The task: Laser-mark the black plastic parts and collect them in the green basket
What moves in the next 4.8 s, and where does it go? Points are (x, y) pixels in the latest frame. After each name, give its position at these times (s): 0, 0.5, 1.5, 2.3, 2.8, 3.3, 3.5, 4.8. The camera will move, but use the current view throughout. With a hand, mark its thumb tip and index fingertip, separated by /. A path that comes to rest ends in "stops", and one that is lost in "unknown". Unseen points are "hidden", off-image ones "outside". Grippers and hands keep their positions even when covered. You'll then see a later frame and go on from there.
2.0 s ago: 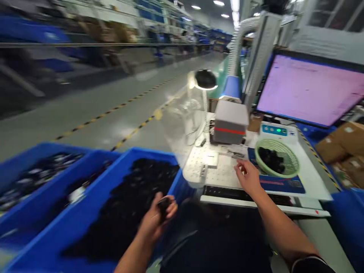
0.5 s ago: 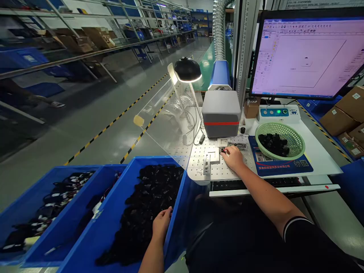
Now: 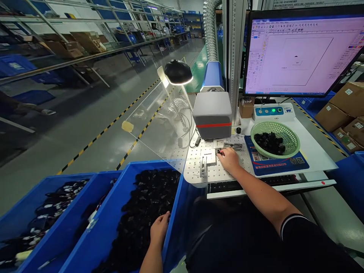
small black plastic part: (220, 152) (220, 152) (218, 151) (218, 151) (218, 151) (218, 151) (228, 149) hidden
right hand: (219, 154)/(220, 154) (219, 154)/(220, 154) (234, 195)/(232, 190) (234, 160)/(233, 161) (233, 160)/(232, 160) (219, 152)/(218, 151) (231, 148)/(231, 147) (221, 154)/(220, 154)

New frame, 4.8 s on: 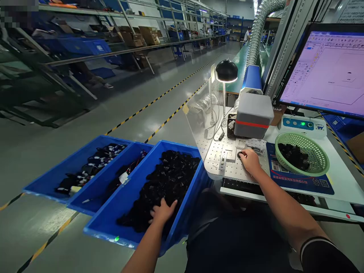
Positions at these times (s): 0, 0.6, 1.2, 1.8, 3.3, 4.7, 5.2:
handful of black plastic parts: hidden hidden hidden hidden hidden (170, 194) (162, 198)
left hand: (176, 195)/(165, 196) (186, 203)/(177, 194) (184, 203)/(175, 198) (184, 203)/(175, 198) (184, 196)/(176, 193) (178, 190)/(169, 191) (160, 191)/(160, 193)
right hand: (242, 153)/(240, 154) (240, 154)/(241, 151) (240, 153)/(239, 152) (239, 152)/(239, 152) (252, 192)/(249, 187) (255, 160)/(254, 159) (240, 151)/(239, 150)

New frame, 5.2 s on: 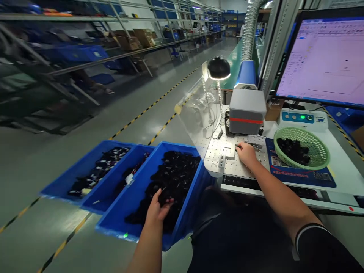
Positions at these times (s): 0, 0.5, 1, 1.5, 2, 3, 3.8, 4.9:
small black plastic part: (237, 146) (291, 143) hidden hidden hidden hidden hidden hidden
small black plastic part: hidden hidden hidden (225, 180) (238, 148) stops
handful of black plastic parts: (165, 197) (164, 195) (203, 191) (194, 190) (175, 200) stops
left hand: (163, 190)/(163, 192) (161, 187)/(166, 188) (201, 184)/(207, 180) (190, 183)/(196, 181) (173, 193)/(173, 195) (178, 190)/(180, 190) (178, 190)/(180, 190) (176, 192)/(181, 191)
right hand: (238, 148)/(237, 147) (283, 146)/(287, 141) (217, 197)/(213, 193) (224, 183)/(224, 181) (237, 149)/(238, 150) (238, 150)/(238, 148) (240, 153)/(241, 150) (252, 169)/(251, 166)

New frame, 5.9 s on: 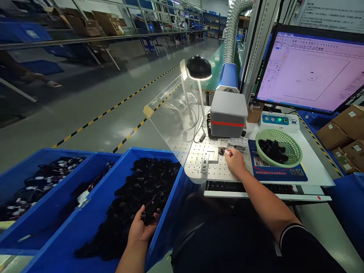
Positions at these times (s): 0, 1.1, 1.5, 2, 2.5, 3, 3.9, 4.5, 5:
small black plastic part: hidden (217, 210) (220, 194) (224, 154) (225, 153) (223, 150) stops
handful of black plastic parts: (149, 215) (205, 219) (200, 217) (148, 223) (153, 216) stops
left hand: (147, 207)/(151, 204) (210, 211)/(214, 211) (204, 206)/(209, 205) (156, 205)/(152, 210) (162, 203)/(160, 208) stops
right hand: (226, 153)/(226, 151) (213, 217)/(203, 210) (219, 196)/(213, 189) (221, 154)/(225, 155) (223, 156)/(225, 152) (222, 154)/(222, 150) (221, 153)/(222, 153) (221, 153)/(223, 153) (229, 189)/(227, 186)

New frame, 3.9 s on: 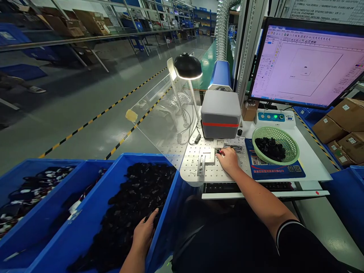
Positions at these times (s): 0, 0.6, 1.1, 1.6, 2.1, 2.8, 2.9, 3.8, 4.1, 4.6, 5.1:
small black plastic part: (220, 151) (220, 152) (218, 152) (218, 152) (218, 152) (218, 152) (218, 152) (258, 141) hidden hidden hidden
small black plastic part: hidden hidden hidden hidden hidden hidden hidden hidden hidden (200, 206) (218, 154)
handful of black plastic parts: (150, 222) (150, 223) (152, 222) (152, 222) (150, 221) (148, 220) (148, 221) (137, 222) (183, 208) (197, 217) (143, 225)
left hand: (160, 208)/(157, 212) (159, 208)/(157, 212) (162, 208)/(159, 212) (162, 209)/(160, 212) (160, 210)/(156, 213) (156, 208)/(154, 214) (155, 208)/(156, 212) (128, 213)/(142, 206) (175, 196)/(190, 198) (194, 199)/(206, 211) (140, 211)/(146, 214)
right hand: (217, 154)/(219, 154) (218, 154)/(220, 154) (228, 190)/(225, 188) (229, 200)/(226, 194) (234, 166)/(233, 163) (234, 165)/(233, 164) (232, 162)/(232, 161) (255, 143)/(257, 140) (226, 175)/(224, 169) (203, 205)/(200, 205) (218, 152)/(220, 156)

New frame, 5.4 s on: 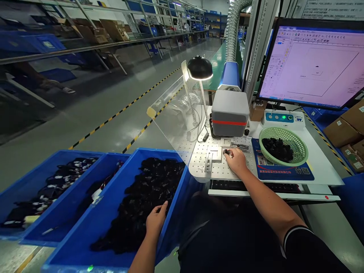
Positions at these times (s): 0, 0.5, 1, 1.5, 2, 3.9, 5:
small black plastic part: (227, 152) (225, 149) (225, 149) (225, 149) (224, 150) (224, 150) (262, 140)
right hand: (225, 154)/(227, 151) (225, 152)/(225, 149) (225, 151)/(226, 150) (225, 151)/(226, 151) (228, 159)/(229, 157) outside (261, 142)/(263, 139)

